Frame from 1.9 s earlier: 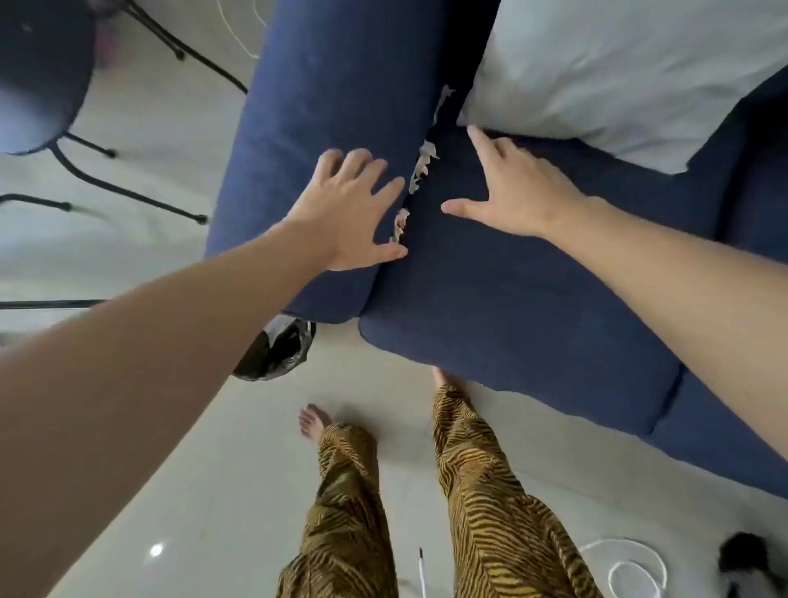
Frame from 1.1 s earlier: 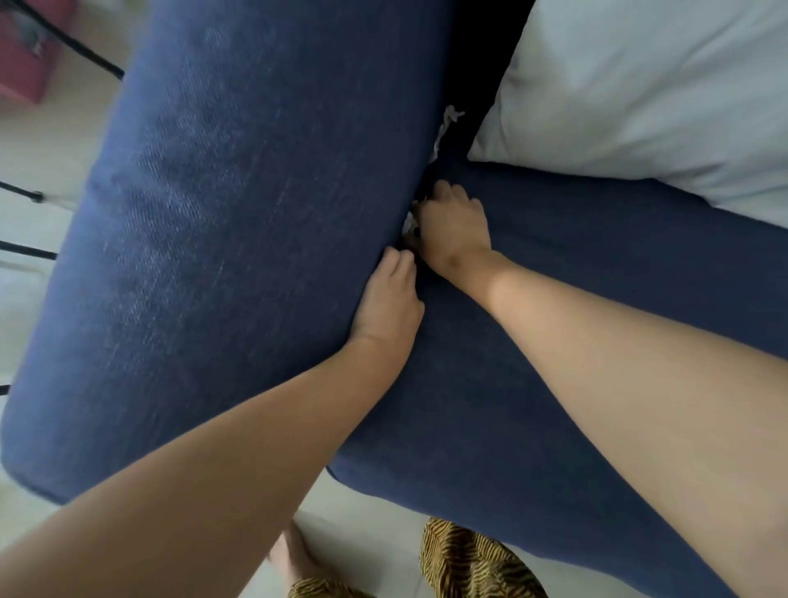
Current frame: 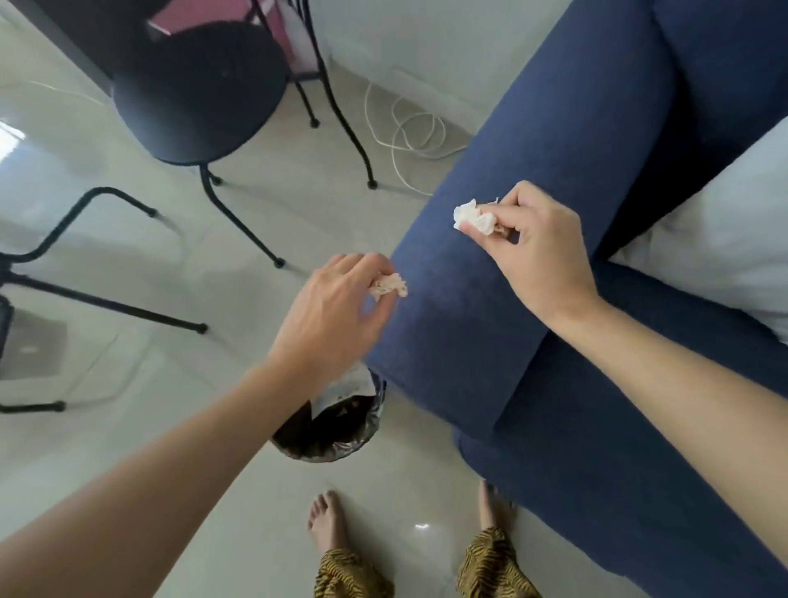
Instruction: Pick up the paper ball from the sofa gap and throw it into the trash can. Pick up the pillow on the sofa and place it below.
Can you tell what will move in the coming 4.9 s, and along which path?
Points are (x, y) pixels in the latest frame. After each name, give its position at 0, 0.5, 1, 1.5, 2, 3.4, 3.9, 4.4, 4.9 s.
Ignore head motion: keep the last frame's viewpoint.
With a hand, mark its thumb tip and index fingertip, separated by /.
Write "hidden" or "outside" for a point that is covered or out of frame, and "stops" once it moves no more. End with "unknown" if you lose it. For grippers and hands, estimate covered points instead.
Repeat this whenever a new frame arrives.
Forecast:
small crumpled paper ball: (389, 286) (245, 382) (223, 428) (223, 428) (223, 428) hidden hidden hidden hidden
crumpled white paper ball: (474, 218) (274, 279) (246, 344) (242, 390) (240, 412) hidden hidden hidden hidden
white square pillow: (726, 240) (726, 240) (726, 240) (726, 240) (726, 240) (726, 240) (697, 211) (681, 290) (565, 464)
left hand: (390, 290)/(387, 279) (257, 387)/(251, 362) (233, 416)/(210, 358) (218, 416)/(191, 358) (216, 422)/(178, 349) outside outside outside (772, 403)/(662, 330)
right hand: (464, 216)/(470, 225) (265, 289)/(281, 282) (240, 353)/(253, 345) (240, 432)/(254, 354) (234, 439)/(254, 332) outside outside outside outside

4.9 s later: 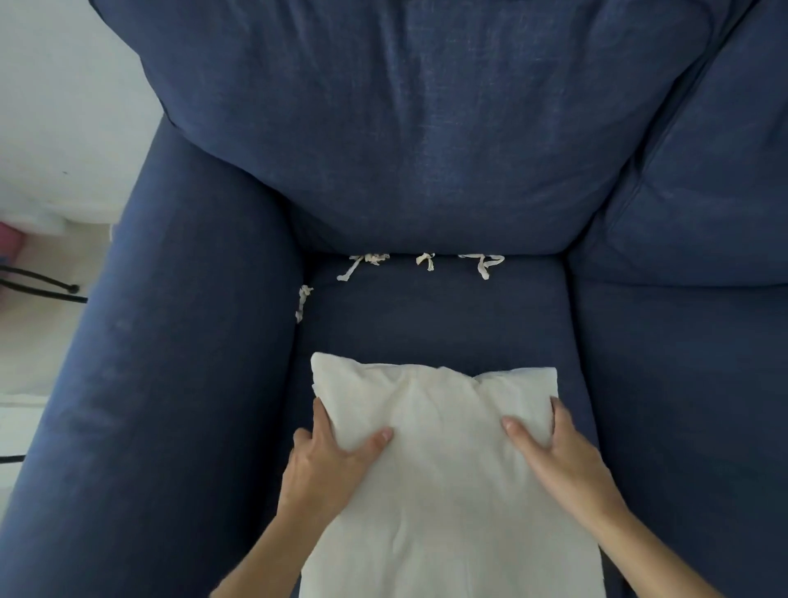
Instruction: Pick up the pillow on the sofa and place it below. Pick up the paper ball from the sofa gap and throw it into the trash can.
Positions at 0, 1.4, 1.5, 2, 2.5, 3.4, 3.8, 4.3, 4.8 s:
white square pillow: (446, 481) (428, 420) stops
small crumpled paper scrap: (303, 301) (303, 301) (303, 301) hidden hidden (96, 368) outside outside hidden
long crumpled paper wad: (364, 261) (364, 261) (364, 261) (356, 267) (368, 264) (163, 292) outside outside outside
left hand: (392, 425)/(325, 389) (269, 359)/(259, 294) (276, 341)/(270, 282) (305, 315)/(309, 270) (306, 310)/(307, 303) (86, 374)/(94, 379) outside outside outside
right hand: (507, 414)/(550, 392) (358, 296)/(405, 275) (354, 286)/(401, 270) (346, 259)/(373, 262) (368, 256)/(374, 271) (172, 289)/(177, 294) outside outside outside

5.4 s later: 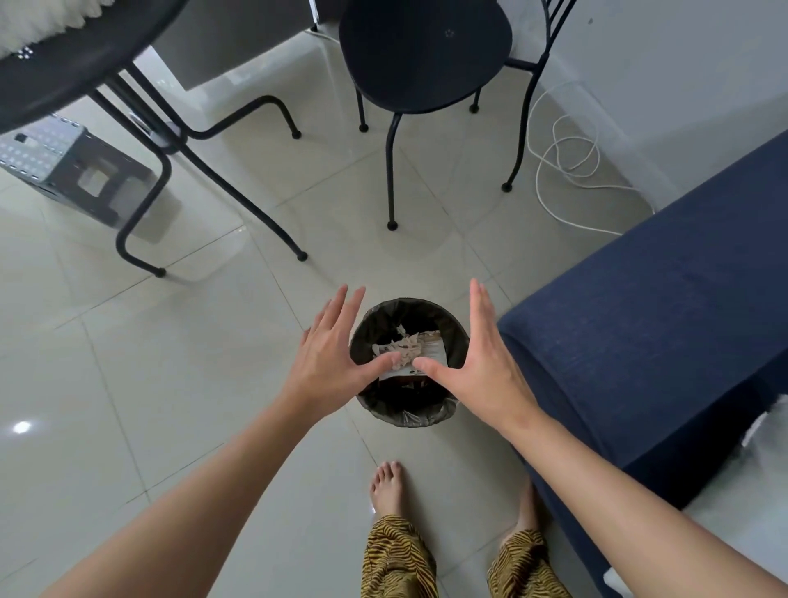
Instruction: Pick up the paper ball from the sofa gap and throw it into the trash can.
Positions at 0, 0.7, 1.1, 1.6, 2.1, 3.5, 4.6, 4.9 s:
small twisted paper scrap: outside outside outside outside outside outside (397, 312) (382, 320)
twisted white paper strip: outside outside outside outside outside outside (471, 268) (426, 283)
left hand: (400, 350)/(360, 282) (675, 334)/(656, 208) outside outside outside outside (408, 308)/(406, 291) (394, 363)/(359, 289)
right hand: (414, 361)/(475, 277) (700, 330)/outside outside outside outside outside (486, 275)/(484, 271) (441, 287)/(440, 283)

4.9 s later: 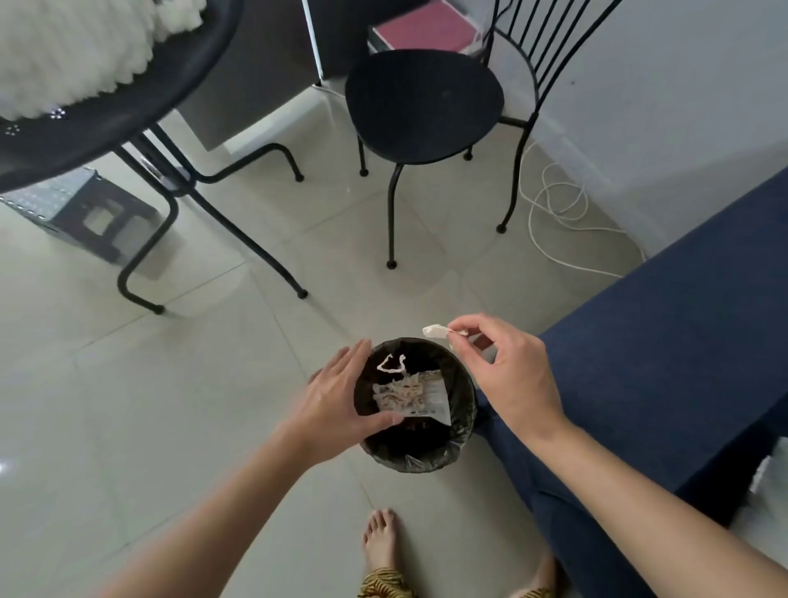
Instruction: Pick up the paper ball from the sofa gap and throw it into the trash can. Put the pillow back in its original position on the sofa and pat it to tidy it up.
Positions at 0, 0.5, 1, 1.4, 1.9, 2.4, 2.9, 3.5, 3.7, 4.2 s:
white square pillow: (763, 518) (763, 518) (763, 518) (763, 518) (763, 518) (763, 518) outside outside outside outside
twisted white paper strip: (438, 332) (428, 366) (413, 390) hidden hidden hidden hidden hidden hidden hidden
left hand: (404, 411)/(368, 333) (377, 402)/(335, 315) (398, 407)/(357, 312) (505, 413)/(474, 297) outside outside outside outside outside outside
right hand: (452, 336)/(450, 331) (425, 391)/(430, 355) (428, 420)/(465, 326) (527, 405)/(572, 312) outside outside outside outside outside outside

